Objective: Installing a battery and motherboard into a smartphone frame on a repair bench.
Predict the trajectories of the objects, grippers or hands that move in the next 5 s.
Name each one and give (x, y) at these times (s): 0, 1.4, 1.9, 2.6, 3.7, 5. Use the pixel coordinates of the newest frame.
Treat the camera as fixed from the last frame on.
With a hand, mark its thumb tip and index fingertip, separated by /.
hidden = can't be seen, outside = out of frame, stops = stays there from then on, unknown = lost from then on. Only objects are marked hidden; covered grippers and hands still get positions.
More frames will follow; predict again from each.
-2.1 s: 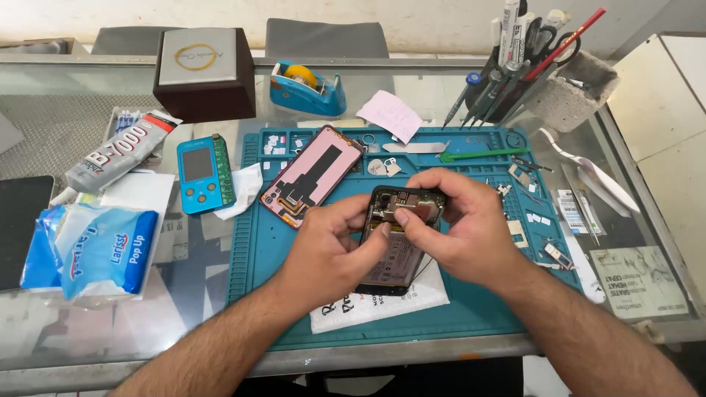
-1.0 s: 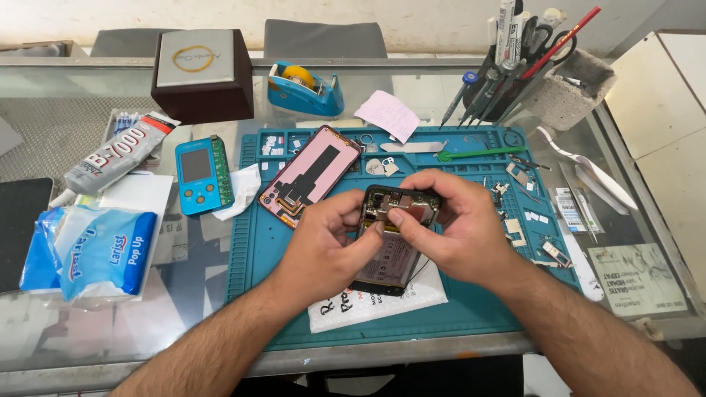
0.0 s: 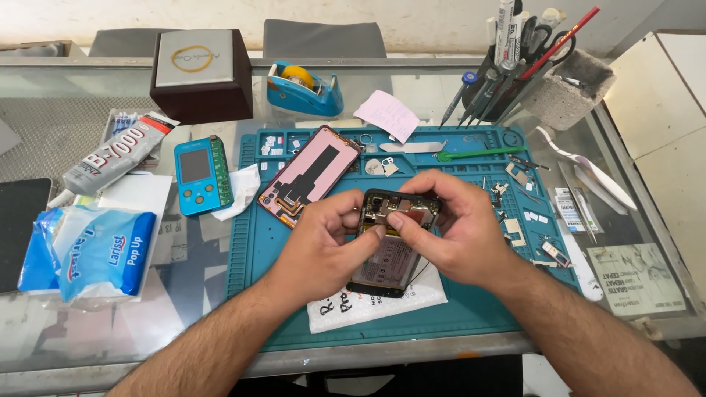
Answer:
open smartphone frame with battery and motherboard: (392, 241) (354, 206) (346, 204) (343, 201) (366, 216) (369, 216)
left hand: (383, 228)/(388, 224) (346, 181)/(352, 166) (337, 174)/(343, 160) (329, 173)/(333, 152) (362, 194)/(369, 177) (365, 200)/(370, 185)
right hand: (397, 217)/(400, 199) (395, 244)/(375, 226) (390, 239)/(374, 217) (390, 234)/(369, 214) (397, 203)/(392, 186) (407, 194)/(405, 187)

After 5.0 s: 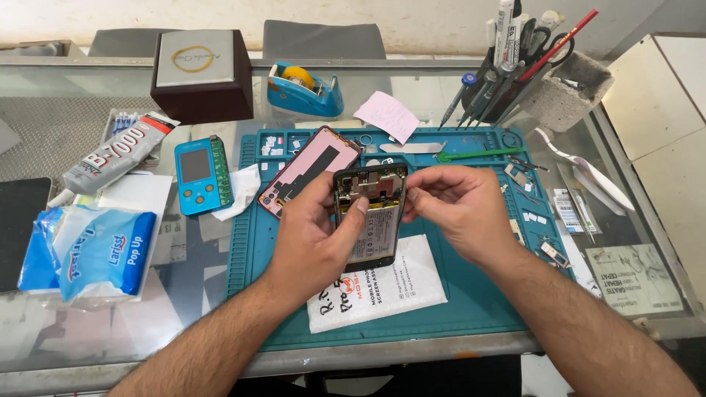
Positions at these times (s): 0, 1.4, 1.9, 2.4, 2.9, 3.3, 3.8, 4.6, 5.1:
open smartphone frame with battery and motherboard: (368, 216) (363, 214) (361, 212) (357, 208) (356, 209) (356, 209) (361, 214) (367, 221) (368, 221)
left hand: (364, 200)/(370, 185) (356, 197)/(361, 180) (356, 192)/(362, 177) (348, 188)/(356, 172) (346, 188)/(354, 169) (347, 189)/(355, 170) (356, 193)/(363, 174) (358, 208)/(366, 194) (357, 209)/(365, 194)
right hand: (406, 194)/(404, 187) (397, 198)/(400, 189) (397, 196)/(401, 185) (391, 215)/(388, 191) (391, 218)/(386, 192) (393, 215)/(389, 191) (392, 211)/(390, 190) (400, 204)/(396, 186) (405, 202)/(398, 189)

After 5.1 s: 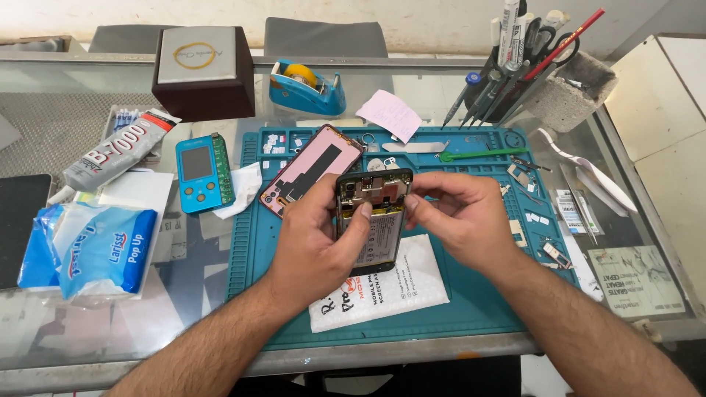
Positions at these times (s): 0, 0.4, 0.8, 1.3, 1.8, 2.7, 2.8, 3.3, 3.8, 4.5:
left hand: (360, 208)/(368, 193) (365, 209)/(376, 196) (358, 208)/(369, 195) (360, 209)/(368, 197) (363, 211)/(372, 198) (365, 210)/(374, 184) (362, 223)/(377, 184) (369, 213)/(381, 169) (380, 211)/(384, 176) (384, 215)/(379, 183)
right hand: (408, 202)/(401, 188) (412, 205)/(410, 199) (411, 203)/(404, 197) (410, 204)/(403, 196) (411, 203)/(405, 199) (399, 209)/(400, 188) (394, 208)/(394, 187) (403, 200)/(407, 179) (396, 208)/(403, 186) (392, 217)/(397, 192)

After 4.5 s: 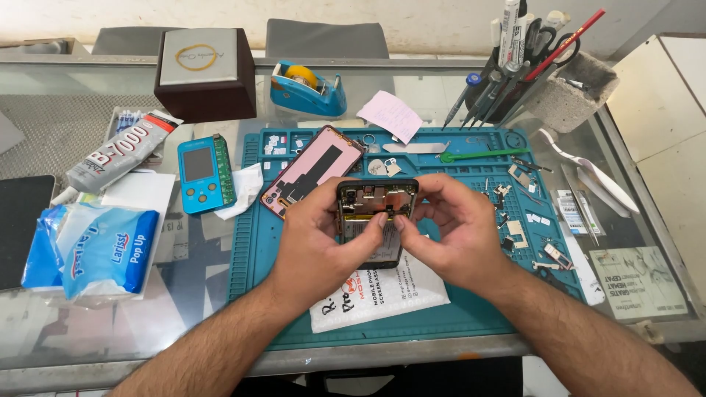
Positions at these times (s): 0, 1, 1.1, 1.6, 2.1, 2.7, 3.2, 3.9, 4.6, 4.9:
left hand: (384, 216)/(379, 184) (369, 210)/(378, 179) (368, 210)/(376, 180) (370, 208)/(379, 179) (364, 206)/(385, 184) (348, 203)/(369, 176) (346, 208)/(365, 180) (348, 211)/(364, 182) (351, 211)/(367, 181) (368, 214)/(372, 174)
right hand: (393, 218)/(398, 193) (399, 211)/(402, 185) (397, 211)/(400, 185) (402, 205)/(399, 185) (410, 188)/(406, 178) (404, 195)/(402, 171) (401, 200)/(400, 174) (400, 203)/(400, 176) (403, 203)/(402, 183) (402, 197)/(399, 176)

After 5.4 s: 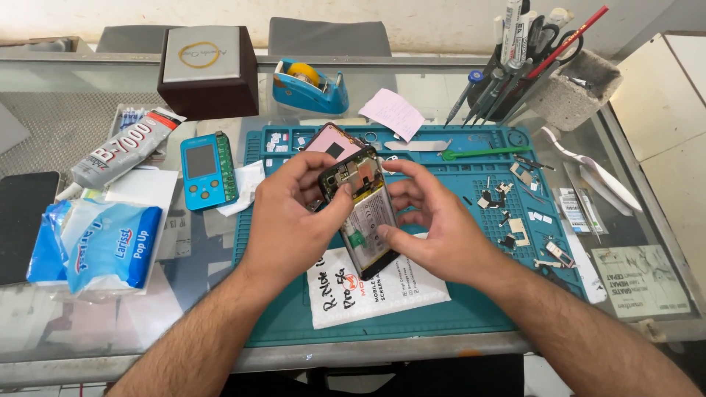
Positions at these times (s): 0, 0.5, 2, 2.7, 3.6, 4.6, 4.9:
open smartphone frame with battery and motherboard: (362, 212) (370, 207) (385, 252) (388, 256) (392, 259) (398, 256) (400, 255)
left hand: (346, 188)/(340, 165) (355, 189)/(334, 150) (360, 272)/(388, 232) (393, 268)/(386, 249) (388, 263)/(387, 256) (391, 264)/(393, 247) (391, 263)/(384, 260)
right hand: (380, 233)/(383, 164) (368, 258)/(386, 161) (412, 247)/(401, 223) (411, 259)/(412, 241) (416, 260)/(417, 255) (420, 262)/(420, 253) (421, 267)/(420, 257)

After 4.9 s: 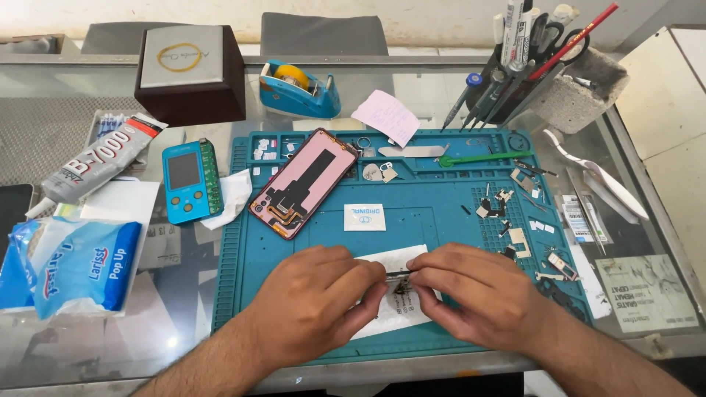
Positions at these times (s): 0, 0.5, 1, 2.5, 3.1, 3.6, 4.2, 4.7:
left hand: (383, 284)/(375, 281) (387, 293)/(378, 286) (390, 294)/(375, 293) (383, 299)/(380, 292) stops
right hand: (415, 288)/(414, 278) (411, 297)/(414, 287) (408, 296)/(412, 288) (398, 293)/(406, 290) (399, 296)/(407, 286) (413, 295)/(415, 287) (397, 292)/(401, 289) (390, 293)/(397, 296)

